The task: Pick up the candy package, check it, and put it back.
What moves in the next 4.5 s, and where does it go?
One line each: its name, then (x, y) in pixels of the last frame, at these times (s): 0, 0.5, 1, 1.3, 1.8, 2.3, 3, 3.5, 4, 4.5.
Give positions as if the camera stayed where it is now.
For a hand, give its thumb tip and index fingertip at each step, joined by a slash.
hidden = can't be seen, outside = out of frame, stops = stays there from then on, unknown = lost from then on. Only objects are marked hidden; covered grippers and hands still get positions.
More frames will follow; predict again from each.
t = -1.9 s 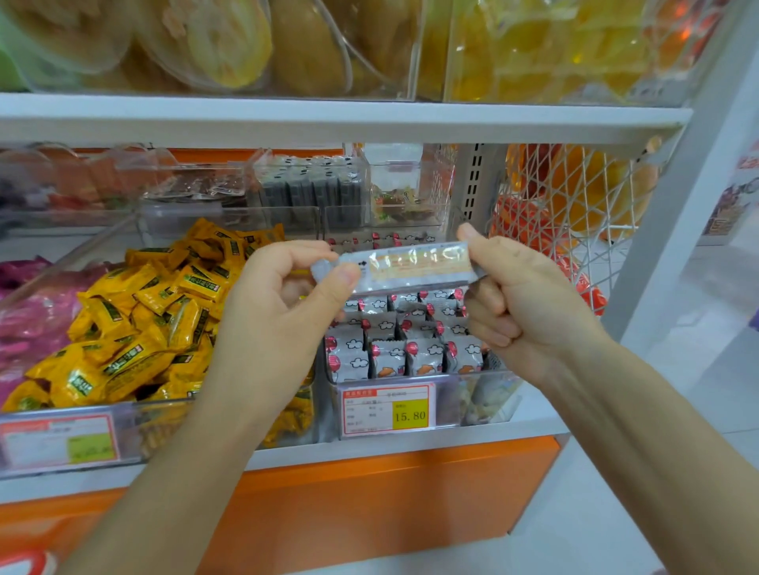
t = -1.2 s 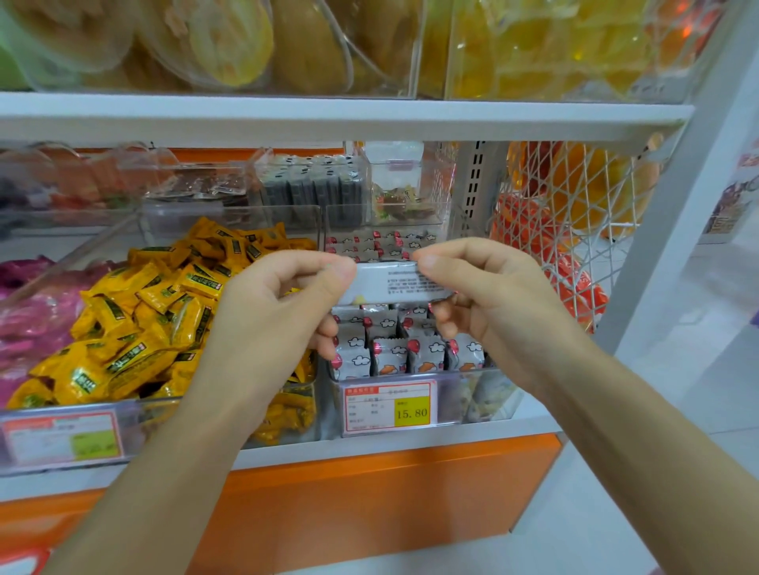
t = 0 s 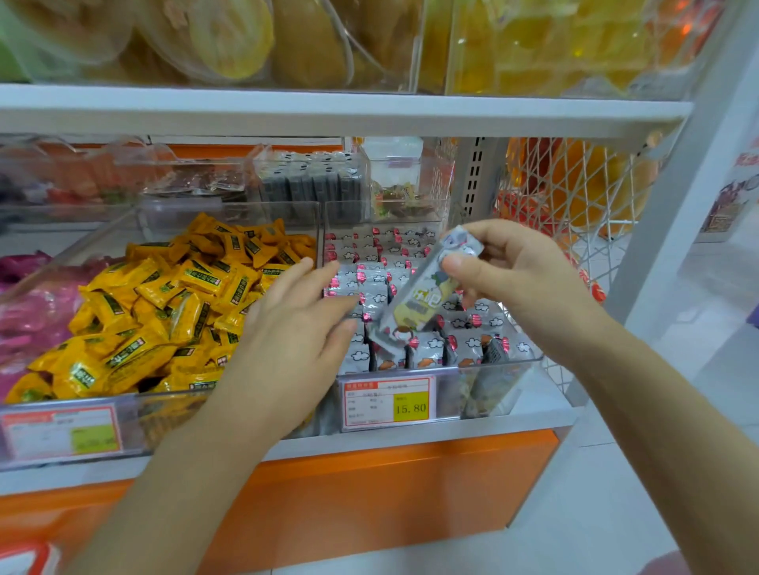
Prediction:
silver cartoon candy package: (425, 292) (402, 321) (387, 361) (384, 352) stops
silver cartoon candy package: hidden hidden hidden hidden (411, 262) (386, 265) (384, 259) (385, 269) (391, 288) (385, 295)
left hand: (350, 311)/(361, 285) (354, 313)/(365, 291) (354, 315)/(365, 291) (353, 312)/(365, 287) (356, 300)/(348, 257) (308, 249)/(331, 259) (321, 277)/(330, 237) (331, 265)/(336, 237) (355, 295)/(364, 251) (346, 265)/(344, 289)
right hand: (442, 258)/(438, 248) (400, 311)/(403, 275) (387, 333)/(375, 348) (374, 315)/(372, 315) (448, 215)/(445, 227) (441, 240)/(439, 254) (445, 244)/(430, 229) (432, 256)/(441, 256) (421, 267)/(418, 271) (408, 265)/(409, 278)

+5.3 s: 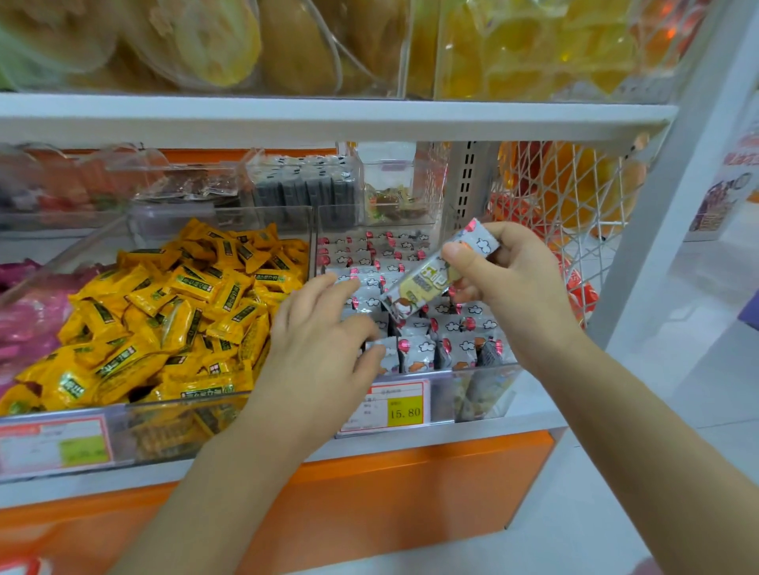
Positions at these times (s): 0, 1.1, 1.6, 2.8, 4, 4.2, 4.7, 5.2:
silver cartoon candy package: hidden hidden hidden (361, 255) (384, 280) (391, 287) (376, 297) (429, 248)
left hand: (385, 340)/(383, 338) (339, 322)/(356, 325) (332, 311)/(351, 309) (285, 258)/(296, 278) (343, 279)/(346, 257) (358, 292)/(357, 267) (335, 270)/(344, 296) (356, 284)/(360, 259)
right hand: (446, 245)/(458, 241) (384, 319)/(363, 331) (359, 304)/(364, 302) (427, 263)/(418, 251) (416, 268)/(412, 247) (423, 261)/(418, 262) (404, 265)/(398, 275) (456, 232)/(454, 229)

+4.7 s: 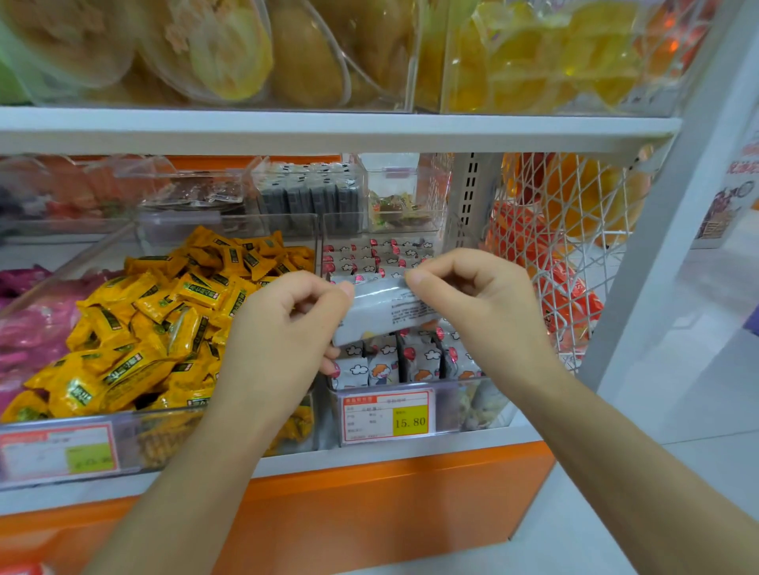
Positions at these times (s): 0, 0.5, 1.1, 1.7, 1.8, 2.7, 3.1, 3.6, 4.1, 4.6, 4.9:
silver cartoon candy package: (382, 306) (435, 257) (435, 279) (391, 295) (389, 304) hidden hidden hidden hidden hidden hidden
silver cartoon candy package: hidden hidden hidden hidden hidden hidden (400, 250) (379, 263) (370, 255) (381, 256) (387, 266)
left hand: (342, 279)/(350, 305) (362, 292)/(366, 268) (392, 334)/(401, 321) (388, 349)/(397, 331) (362, 334)/(371, 319) (338, 311)/(350, 287) (334, 300)/(343, 269) (312, 264)/(314, 313) (283, 247)/(315, 293) (312, 268)/(322, 277) (321, 269)/(340, 263)
right hand: (410, 274)/(404, 285) (461, 241)/(459, 239) (442, 251)/(457, 248) (365, 312)/(380, 279) (362, 323)/(380, 288) (362, 299)/(364, 293) (442, 211)/(442, 215) (436, 249)/(436, 262) (433, 260)/(429, 254) (443, 261)/(439, 247) (443, 253)/(438, 250)

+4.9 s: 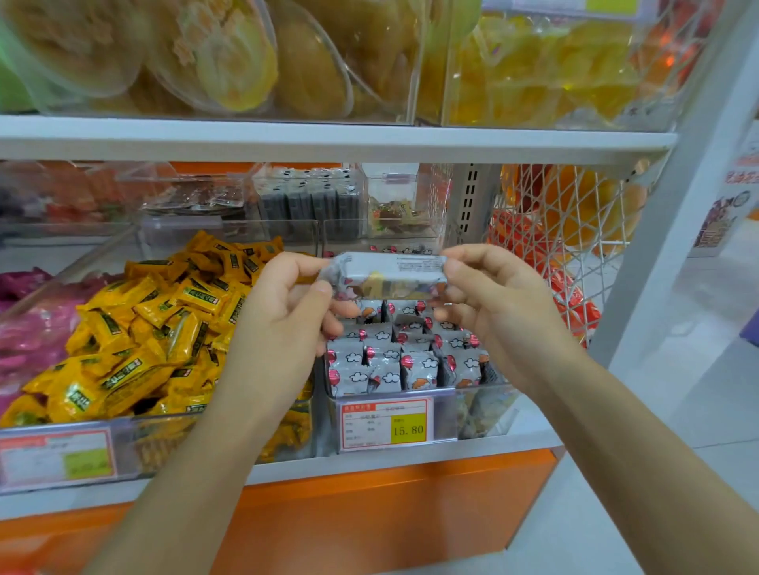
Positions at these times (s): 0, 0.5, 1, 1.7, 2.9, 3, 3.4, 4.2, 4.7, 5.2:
silver cartoon candy package: (387, 275) (386, 291) (389, 305) (387, 269) hidden hidden hidden hidden hidden hidden
silver cartoon candy package: hidden hidden hidden hidden hidden hidden (388, 256) (381, 275) (388, 274) (385, 286)
left hand: (321, 277)/(341, 271) (340, 281)/(353, 257) (350, 283)/(358, 298) (354, 277)/(364, 253) (368, 322)/(345, 260) (369, 322)/(346, 261) (364, 313)/(342, 256) (314, 268)/(318, 273) (324, 285)/(334, 266) (320, 295)/(334, 260)
right hand: (442, 263)/(437, 260) (425, 273)/(420, 260) (424, 270)/(424, 286) (416, 272)/(420, 240) (388, 263)/(371, 260) (368, 274)/(364, 268) (403, 217)/(405, 220) (436, 284)/(425, 276) (445, 272)/(443, 272) (452, 265)/(431, 270)

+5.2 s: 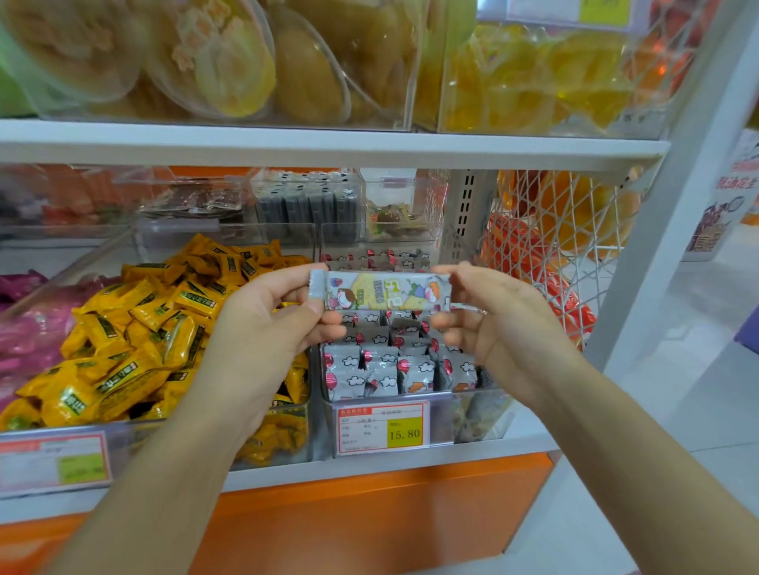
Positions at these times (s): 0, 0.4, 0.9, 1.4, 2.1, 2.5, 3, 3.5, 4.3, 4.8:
silver cartoon candy package: (382, 290) (390, 289) (398, 309) (394, 310) (393, 316) (402, 279) (404, 253) hidden hidden hidden
silver cartoon candy package: hidden hidden hidden hidden hidden hidden hidden hidden (369, 270) (423, 262)
left hand: (316, 299)/(331, 264) (339, 293)/(348, 264) (361, 320)/(372, 267) (362, 314)/(366, 280) (357, 297)/(359, 298) (377, 287)/(367, 264) (363, 303)/(341, 253) (359, 308)/(341, 251) (357, 309)/(338, 249) (353, 298)/(335, 257)
right hand: (449, 270)/(428, 274) (443, 287)/(437, 277) (433, 282)/(432, 291) (426, 285)/(427, 294) (419, 286)/(424, 306) (428, 286)/(435, 256) (409, 240)/(420, 228) (360, 290)/(359, 292) (357, 255)/(364, 259) (466, 243)/(467, 250)

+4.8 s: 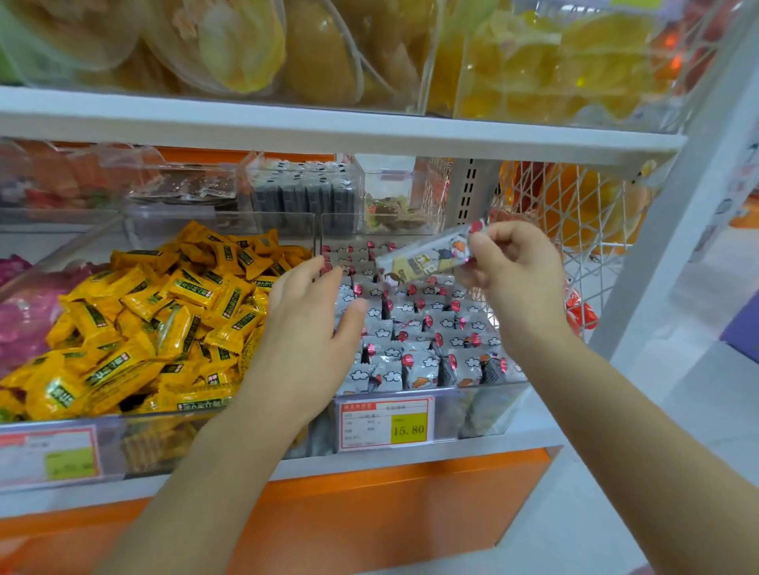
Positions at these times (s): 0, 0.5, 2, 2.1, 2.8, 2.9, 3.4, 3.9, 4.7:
silver cartoon candy package: (429, 255) (400, 272) (406, 279) (408, 285) (415, 310) (413, 311) (405, 289) (450, 252) hidden
left hand: (358, 290)/(339, 247) (336, 259)/(351, 272) (371, 287)/(364, 256) (368, 280)/(359, 256) (389, 289)/(385, 292) (382, 280)/(378, 298) (355, 265)/(363, 268) (369, 294)/(343, 241) (356, 298)/(346, 244)
right hand: (475, 235)/(476, 242) (445, 291)/(455, 277) (454, 284)/(457, 268) (451, 288)/(458, 275) (450, 274)/(442, 292) (446, 274)/(438, 294) (426, 305)/(430, 244) (463, 246)/(474, 238) (373, 265)/(355, 270)

